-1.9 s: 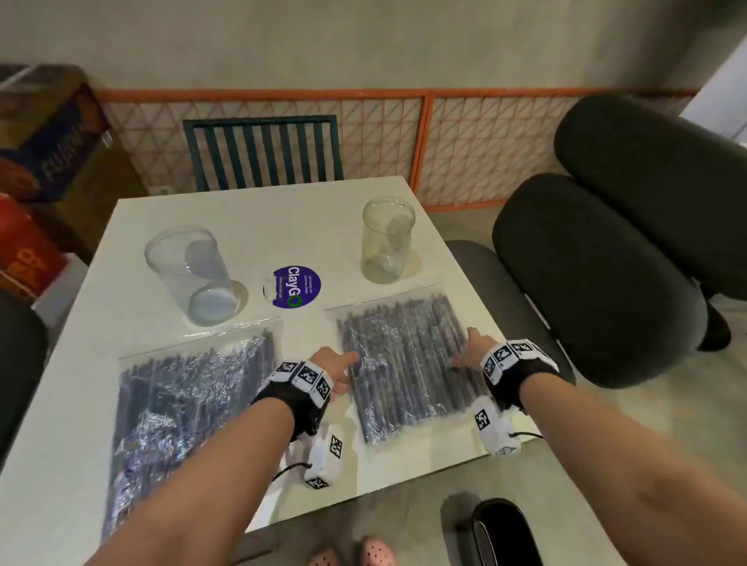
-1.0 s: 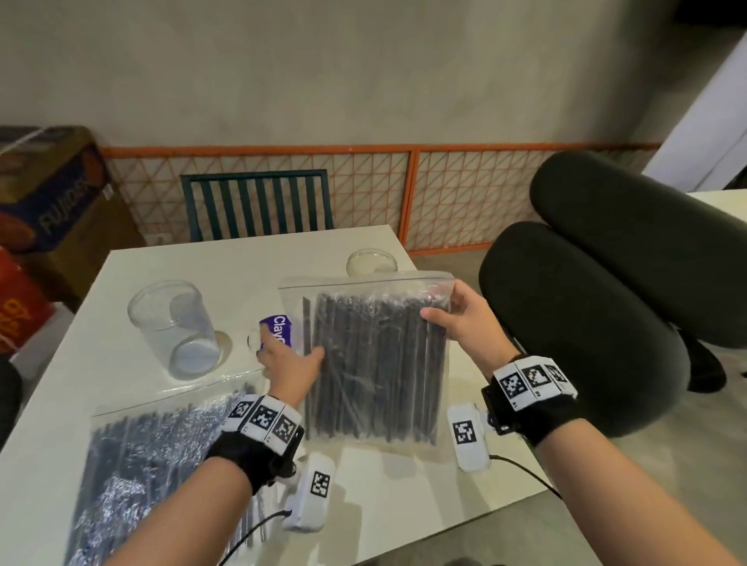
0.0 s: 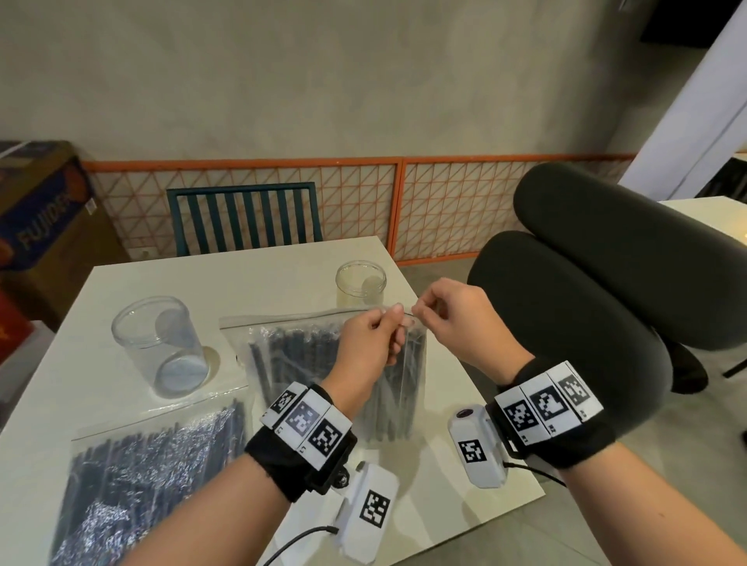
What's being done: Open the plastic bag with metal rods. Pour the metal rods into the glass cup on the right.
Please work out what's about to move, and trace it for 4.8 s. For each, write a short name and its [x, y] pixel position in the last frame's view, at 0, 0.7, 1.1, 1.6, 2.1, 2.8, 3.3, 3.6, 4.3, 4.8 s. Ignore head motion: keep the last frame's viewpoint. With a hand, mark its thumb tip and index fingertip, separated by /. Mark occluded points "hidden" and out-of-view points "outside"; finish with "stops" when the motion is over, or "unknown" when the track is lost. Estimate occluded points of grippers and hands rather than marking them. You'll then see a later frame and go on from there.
clear zip plastic bag: [336, 373] [341, 374] [347, 375] [356, 379] [352, 380] [349, 385] [363, 382] [354, 384] [352, 364] [349, 383]
bundle of dark metal rods: [341, 380] [347, 381] [352, 384] [358, 387] [353, 388] [353, 384] [363, 379] [357, 376] [350, 349] [352, 374]
left hand: [400, 304]/[412, 325] [372, 307]/[391, 329] [369, 324]/[378, 336] [336, 311]/[342, 320] [316, 304]/[323, 315] [338, 311]/[342, 315] [329, 314]/[329, 340] [321, 338]/[302, 363] [319, 403]/[313, 382] [316, 372]/[322, 377]
right hand: [415, 302]/[419, 310] [406, 310]/[401, 320] [411, 297]/[403, 306] [379, 297]/[373, 306] [340, 304]/[338, 313] [340, 303]/[341, 310] [417, 326]/[405, 326] [397, 326]/[387, 322] [392, 348]/[381, 348] [394, 359]/[376, 359]

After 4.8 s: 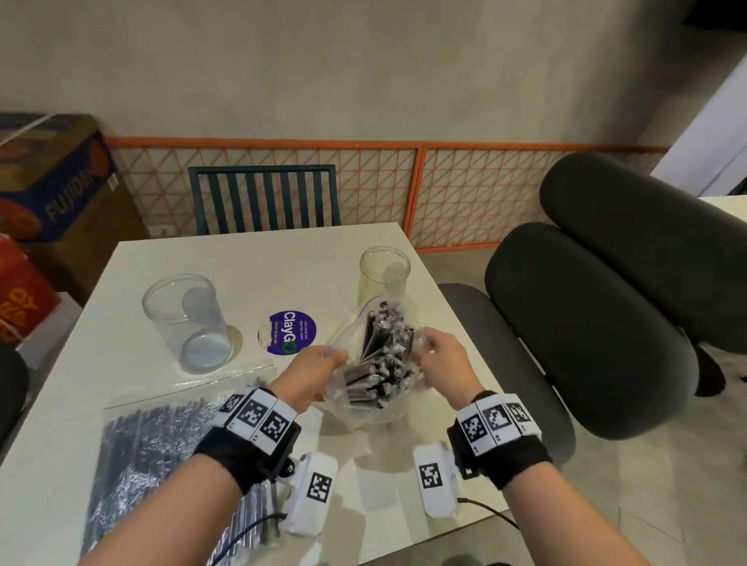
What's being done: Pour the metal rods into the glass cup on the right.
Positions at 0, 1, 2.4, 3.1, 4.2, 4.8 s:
clear zip plastic bag: [376, 368] [375, 382] [365, 215] [398, 150] [386, 168] [399, 176]
bundle of dark metal rods: [378, 359] [375, 365] [361, 284] [404, 177] [389, 186] [397, 194]
left hand: [343, 355]/[349, 361] [324, 390]/[336, 386] [361, 241]/[383, 249] [400, 169]/[393, 155] [391, 177]/[375, 164] [409, 197]/[388, 170]
right hand: [420, 347]/[403, 346] [413, 364]/[397, 368] [359, 270]/[365, 233] [403, 174]/[411, 141] [391, 180]/[400, 172] [396, 219]/[400, 194]

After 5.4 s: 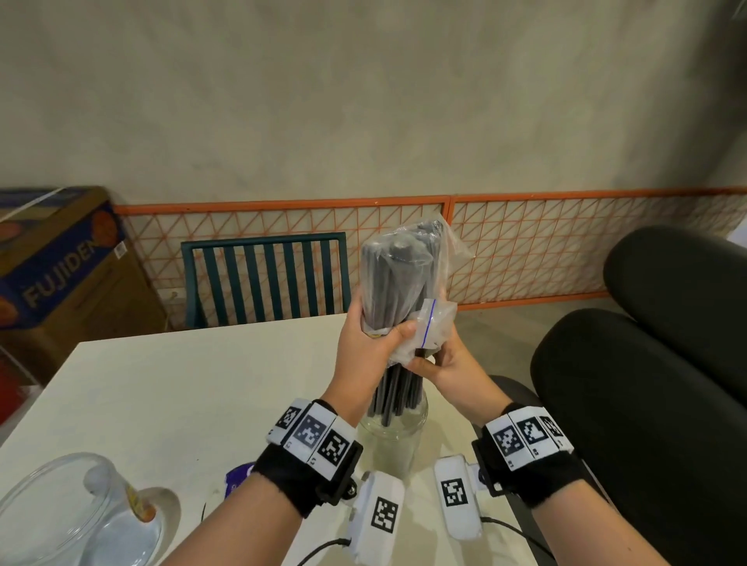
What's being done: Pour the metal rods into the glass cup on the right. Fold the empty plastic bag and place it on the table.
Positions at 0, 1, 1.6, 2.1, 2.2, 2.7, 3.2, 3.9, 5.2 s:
clear zip plastic bag: [406, 287] [390, 329] [400, 347] [403, 308] [402, 307] [401, 422] outside outside outside
bundle of dark metal rods: [397, 329] [386, 356] [387, 393] stops
left hand: [414, 323]/[385, 279] [393, 382]/[363, 309] [400, 345]/[378, 297] [386, 282]/[365, 244] [370, 255]/[366, 228] [352, 278]/[375, 272] [436, 541]/[431, 464] [395, 447]/[414, 417] [361, 424]/[364, 451]
right hand: [404, 359]/[426, 296] [396, 410]/[420, 318] [402, 410]/[425, 322] [410, 330]/[450, 248] [414, 340]/[459, 242] [457, 449]/[484, 354] [470, 406]/[483, 424] [508, 549]/[554, 394] outside

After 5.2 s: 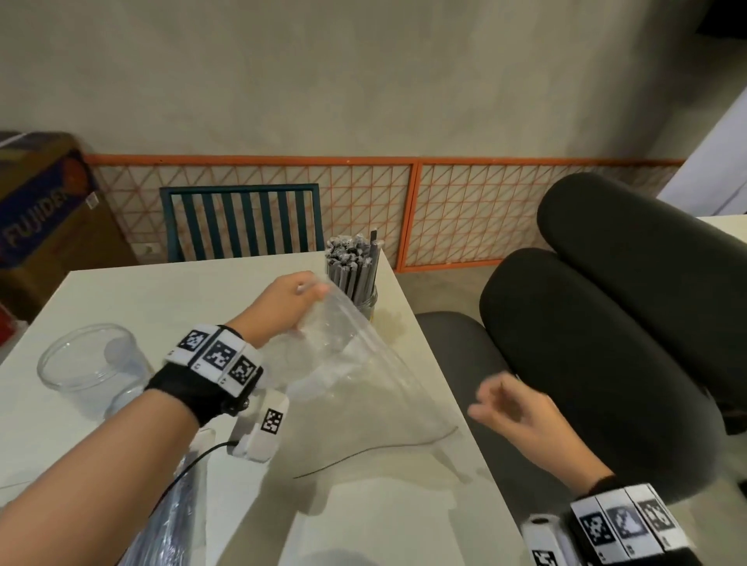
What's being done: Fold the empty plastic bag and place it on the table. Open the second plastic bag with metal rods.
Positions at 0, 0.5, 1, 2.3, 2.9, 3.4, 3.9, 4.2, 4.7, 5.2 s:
clear zip plastic bag: [348, 391] [391, 352] [360, 424] [303, 499] stops
clear zip plastic bag: [146, 525] [146, 525] [146, 525] [146, 525] outside outside outside outside outside outside
bundle of dark metal rods: [158, 531] [158, 531] [158, 531] [158, 531] outside outside outside outside outside outside
left hand: [328, 279]/[329, 296] [326, 313]/[286, 294] [283, 365]/[263, 372] [212, 419]/[217, 407] outside outside outside [37, 426]/[11, 477] [30, 433]/[42, 473] [54, 450]/[65, 493]
right hand: [473, 411]/[480, 405] [448, 373]/[442, 387] [448, 438]/[453, 453] [271, 429]/[281, 407] [123, 473]/[145, 456] outside outside/[23, 435] [106, 385]/[122, 401] [42, 444]/[59, 466] [38, 425]/[46, 424]

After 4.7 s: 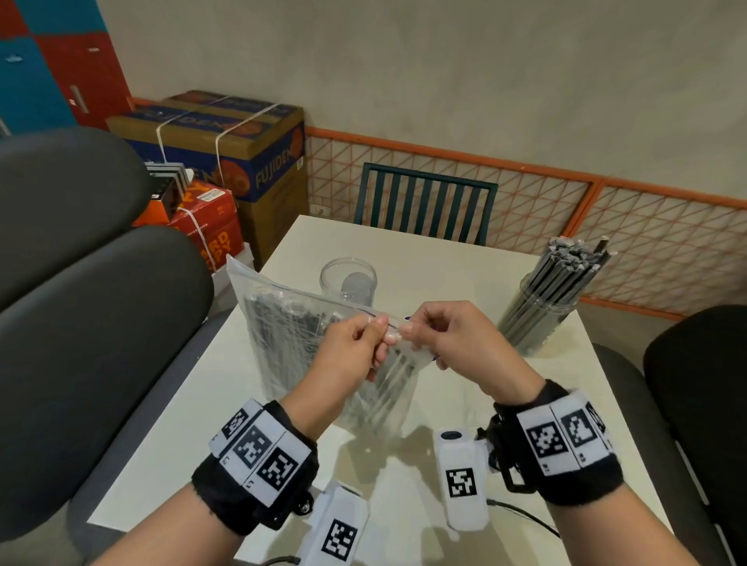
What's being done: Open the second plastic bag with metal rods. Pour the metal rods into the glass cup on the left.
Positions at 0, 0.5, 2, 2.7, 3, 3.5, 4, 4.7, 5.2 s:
clear zip plastic bag: [327, 350] [330, 357] [337, 350] [335, 350] [337, 349] [340, 349] [304, 343] [328, 377] [322, 355]
bundle of dark metal rods: [327, 359] [333, 368] [345, 365] [344, 368] [348, 366] [349, 348] [305, 330] [324, 381] [322, 349]
left hand: [384, 314]/[395, 342] [396, 330]/[405, 361] [321, 311]/[316, 331] [308, 334]/[298, 278] [306, 290]/[311, 306] [303, 356]/[281, 384] [298, 385]/[305, 359] [295, 331]/[304, 341] [304, 346]/[313, 340]
right hand: [397, 323]/[409, 341] [387, 311]/[385, 313] [380, 271]/[374, 280] [362, 281]/[358, 290] [387, 315]/[390, 310] [409, 323]/[397, 317] [358, 370]/[349, 338] [369, 330]/[355, 354] [356, 328]/[337, 345]

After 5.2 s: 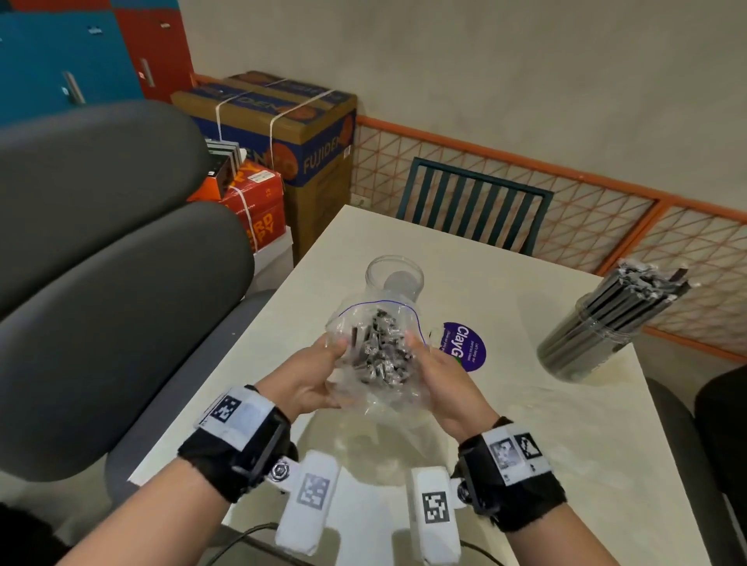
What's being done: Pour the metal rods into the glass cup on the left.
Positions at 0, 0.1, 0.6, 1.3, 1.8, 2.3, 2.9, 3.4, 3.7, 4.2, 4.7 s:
clear zip plastic bag: [376, 359] [381, 375] [386, 387] [409, 348] [408, 151] [414, 132] [401, 177] [399, 164] [418, 174] [411, 206] [409, 185]
bundle of dark metal rods: [379, 354] [386, 372] [377, 395] [402, 350] [391, 231] [409, 174] [400, 211] [398, 196] [412, 201] [405, 231] [394, 270]
left hand: [348, 342]/[357, 336] [352, 364]/[366, 355] [373, 365]/[377, 374] [385, 330]/[388, 353] [411, 167]/[421, 185] [422, 182]/[425, 156] [413, 206]/[402, 193] [406, 196]/[394, 176] [416, 202]/[405, 175] [414, 237]/[401, 202] [414, 174]/[415, 154]
right hand: [405, 332]/[382, 346] [403, 347]/[390, 359] [404, 355]/[392, 374] [432, 335]/[420, 316] [406, 184]/[449, 126] [401, 185]/[428, 143] [399, 209]/[412, 180] [399, 202]/[414, 167] [414, 215]/[429, 178] [411, 235]/[425, 208] [417, 224]/[450, 167]

